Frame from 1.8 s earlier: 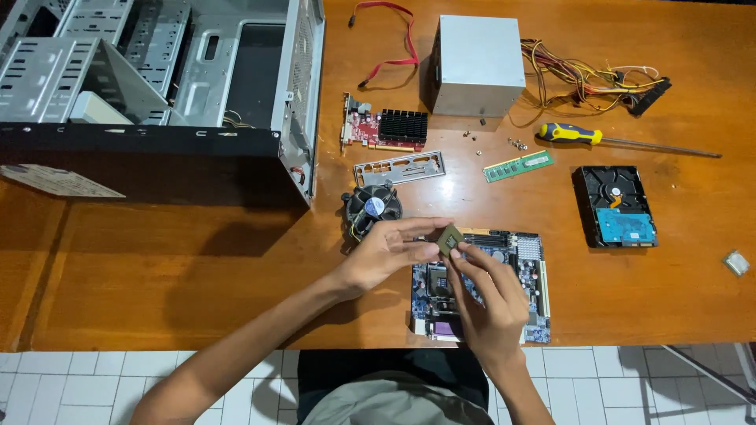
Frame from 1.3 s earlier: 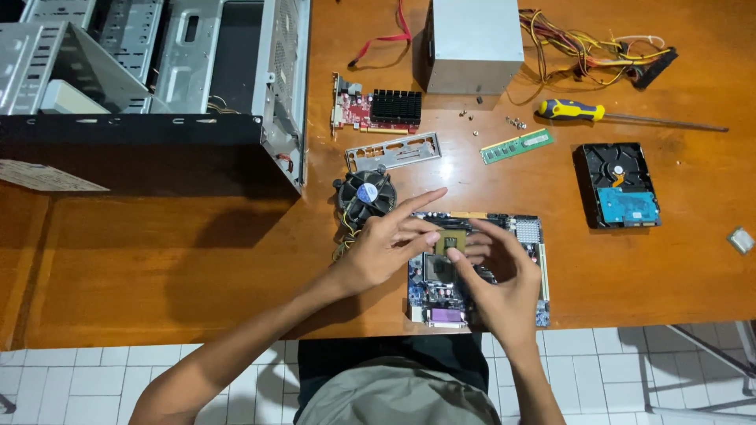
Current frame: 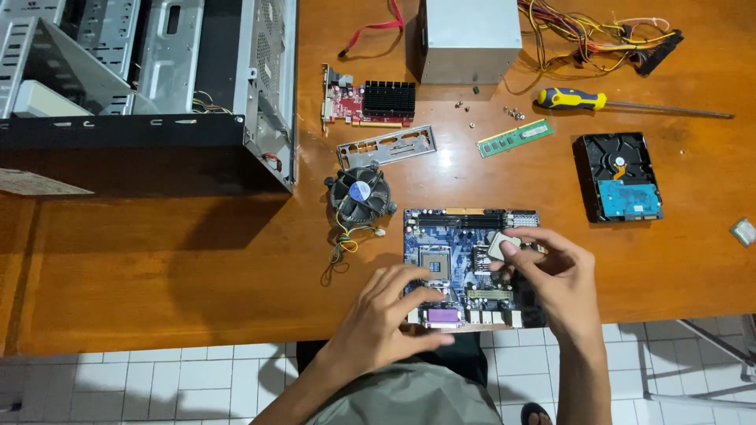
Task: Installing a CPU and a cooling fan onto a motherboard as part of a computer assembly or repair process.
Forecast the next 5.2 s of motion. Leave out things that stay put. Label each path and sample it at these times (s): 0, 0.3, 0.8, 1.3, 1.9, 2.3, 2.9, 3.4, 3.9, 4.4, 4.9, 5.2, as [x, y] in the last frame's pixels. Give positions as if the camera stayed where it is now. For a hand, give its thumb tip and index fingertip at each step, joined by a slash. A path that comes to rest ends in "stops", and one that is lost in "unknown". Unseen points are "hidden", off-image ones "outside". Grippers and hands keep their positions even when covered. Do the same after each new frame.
square silver CPU chip: [503, 247] [477, 248] [467, 241] [447, 254] [440, 247] [442, 247] [440, 250] stops
left hand: [449, 344]/[442, 297] [431, 315]/[435, 281] [431, 319]/[438, 280] [437, 282]/[424, 236] [435, 254]/[429, 218] [430, 269]/[434, 219] [432, 268]/[438, 230] [431, 266]/[436, 223] [433, 269]/[434, 225] [426, 269]/[441, 228] [421, 270]/[434, 226] [418, 263]/[423, 225]
right hand: [504, 250]/[503, 234] [467, 272]/[468, 236] [456, 264]/[458, 227] [444, 275]/[445, 236] [451, 267]/[450, 234] [456, 267]/[455, 240] [455, 271]/[452, 243] [456, 270]/[452, 246] [455, 271]/[451, 249] [455, 270]/[451, 250] [454, 268]/[451, 252] [461, 265]/[456, 244]

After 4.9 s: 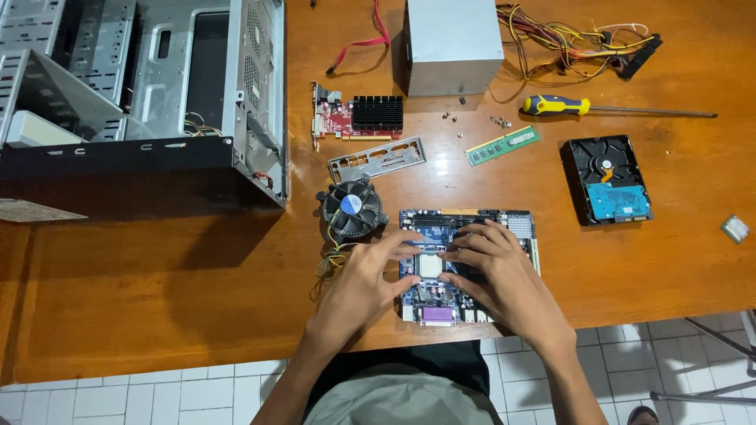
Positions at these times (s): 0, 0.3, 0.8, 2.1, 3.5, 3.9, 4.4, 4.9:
left hand: [412, 283]/[424, 240] [410, 277]/[412, 239] [413, 281]/[420, 258] [394, 285]/[413, 270] [421, 283]/[429, 275] [427, 257]/[425, 255] [417, 275]/[426, 253] [410, 276]/[425, 253]
right hand: [446, 280]/[443, 264] [452, 277]/[446, 257] [455, 288]/[450, 261] [461, 291]/[429, 263] [455, 241]/[446, 219] [451, 237]/[443, 227] [450, 243]/[451, 225] [453, 246]/[453, 233]

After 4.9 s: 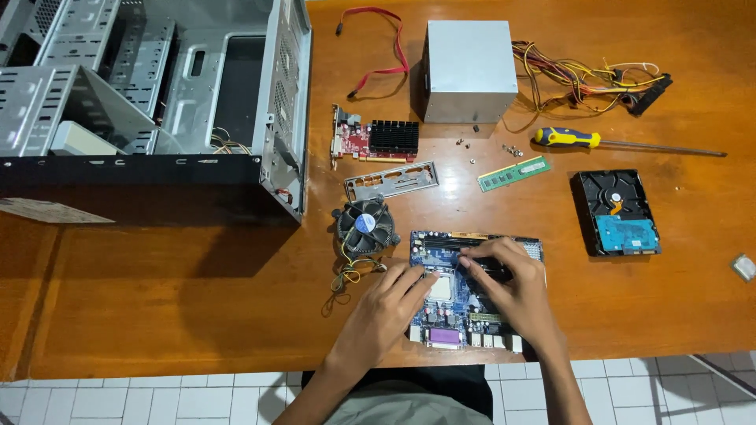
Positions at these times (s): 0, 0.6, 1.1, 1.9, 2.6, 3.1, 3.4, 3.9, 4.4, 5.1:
square silver CPU chip: [439, 288] [439, 288] [439, 288] [439, 288] [439, 288] [439, 288] [439, 288] [439, 288] [437, 283] [432, 252]
blue motherboard: [477, 290] [477, 290] [477, 290] [477, 290] [477, 290] [477, 290] [477, 290] [474, 290] [480, 286] [491, 255]
left hand: [418, 294]/[433, 272] [432, 301]/[432, 275] [431, 303]/[431, 271] [421, 303]/[439, 282] [422, 304]/[437, 284] [427, 304]/[441, 284] [424, 303]/[428, 268] [421, 317]/[416, 269] [397, 310]/[393, 262] [401, 265]/[396, 233]
right hand: [462, 267]/[462, 255] [464, 304]/[463, 294] [463, 308]/[462, 291] [463, 324]/[457, 292] [473, 331]/[459, 295] [476, 315]/[457, 291] [531, 291]/[532, 267] [520, 291]/[538, 275] [543, 295]/[552, 274] [552, 283]/[576, 272]

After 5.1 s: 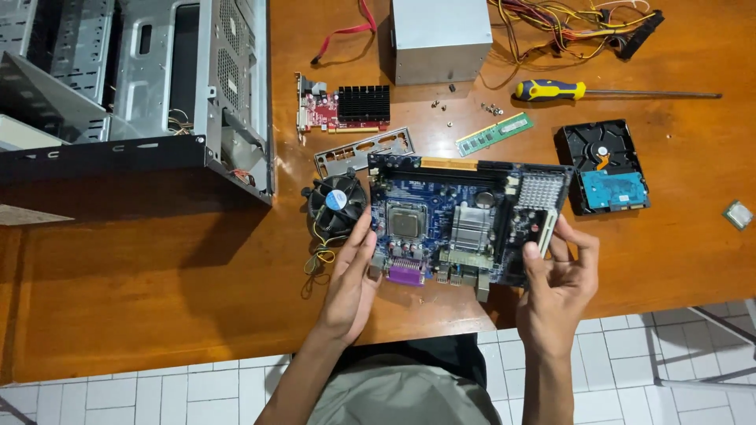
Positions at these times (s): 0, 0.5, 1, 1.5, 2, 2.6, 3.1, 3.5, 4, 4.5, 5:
square silver CPU chip: [405, 224] [406, 225] [426, 243] [420, 251] [414, 258] [407, 248] [405, 255] stops
blue motherboard: [467, 222] [461, 222] [443, 244] [492, 243] [456, 257] [449, 247] [447, 250] stops
round black CPU cooling fan with heatsink: [337, 202] [337, 202] [337, 202] [337, 202] [337, 202] [337, 202] [337, 202] [337, 202] [333, 205] [373, 210] [418, 229]
left hand: [372, 240]/[368, 207] [374, 242]/[368, 202] [412, 332]/[390, 232] [489, 388]/[448, 219] [404, 288]/[384, 249] [406, 299]/[357, 233] [414, 314]/[386, 253] [339, 303]/[308, 279] [322, 264]/[298, 236] [298, 252]/[297, 233] [363, 258]/[338, 212]
right hand: [529, 247]/[556, 233] [526, 234]/[547, 213] [491, 239]/[480, 226] [475, 245]/[462, 244] [519, 257]/[528, 236] [509, 247]/[519, 229] [506, 244]/[516, 228] [383, 249]/[381, 206] [342, 244]/[321, 187] [355, 255]/[360, 188] [419, 201]/[406, 233]

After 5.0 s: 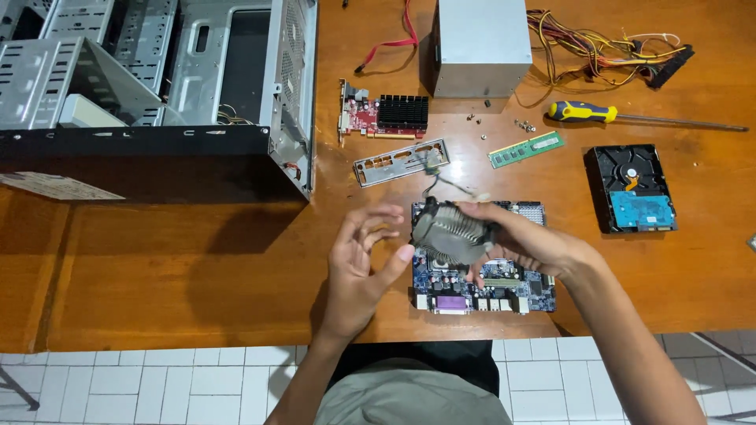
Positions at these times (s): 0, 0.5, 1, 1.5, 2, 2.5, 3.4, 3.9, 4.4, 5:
round black CPU cooling fan with heatsink: [452, 233] [465, 231] [468, 226] [466, 232] [468, 248] [472, 256] [464, 262] [476, 250] [476, 251] [486, 245]
left hand: [414, 250]/[391, 207] [431, 250]/[423, 230] [450, 281]/[427, 264] [442, 276]/[429, 270] [461, 298]/[445, 268] [448, 301]/[435, 305] [429, 316]/[427, 318] [428, 291]/[427, 300] [443, 291]/[438, 283] [430, 281]/[440, 270]
right hand: [465, 203]/[442, 236] [498, 199]/[457, 255] [494, 208]/[454, 250] [492, 228]/[463, 249] [474, 264]/[476, 223] [474, 269]/[478, 223] [465, 276]/[457, 245] [462, 271]/[475, 234] [458, 270]/[482, 229] [442, 257]/[507, 233]

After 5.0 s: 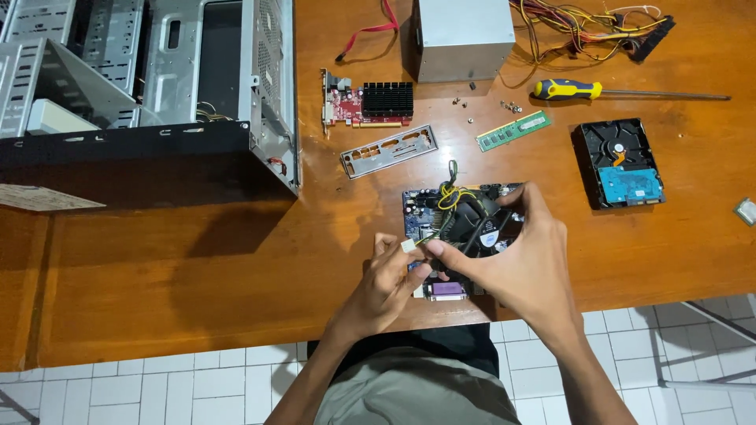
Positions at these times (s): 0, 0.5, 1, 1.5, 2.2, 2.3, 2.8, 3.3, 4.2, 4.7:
round black CPU cooling fan with heatsink: [477, 228] [478, 220] [482, 232] [467, 243] [465, 256] [461, 257] [459, 262] [494, 250] [425, 210] [438, 220]
left hand: [423, 268]/[433, 257] [424, 266]/[422, 245] [399, 250]/[404, 231] [438, 241]/[438, 214] [428, 244]/[422, 230] [425, 246]/[419, 229] [435, 260]/[418, 239] [389, 268]/[386, 249] [422, 214]/[403, 165] [436, 225]/[412, 177]
right hand: [434, 243]/[497, 214] [439, 238]/[496, 206] [483, 229]/[493, 223] [456, 249]/[465, 231] [454, 266]/[471, 236] [449, 267]/[472, 235] [452, 273]/[473, 240] [485, 305]/[505, 209] [495, 174]/[397, 162] [441, 284]/[451, 182]

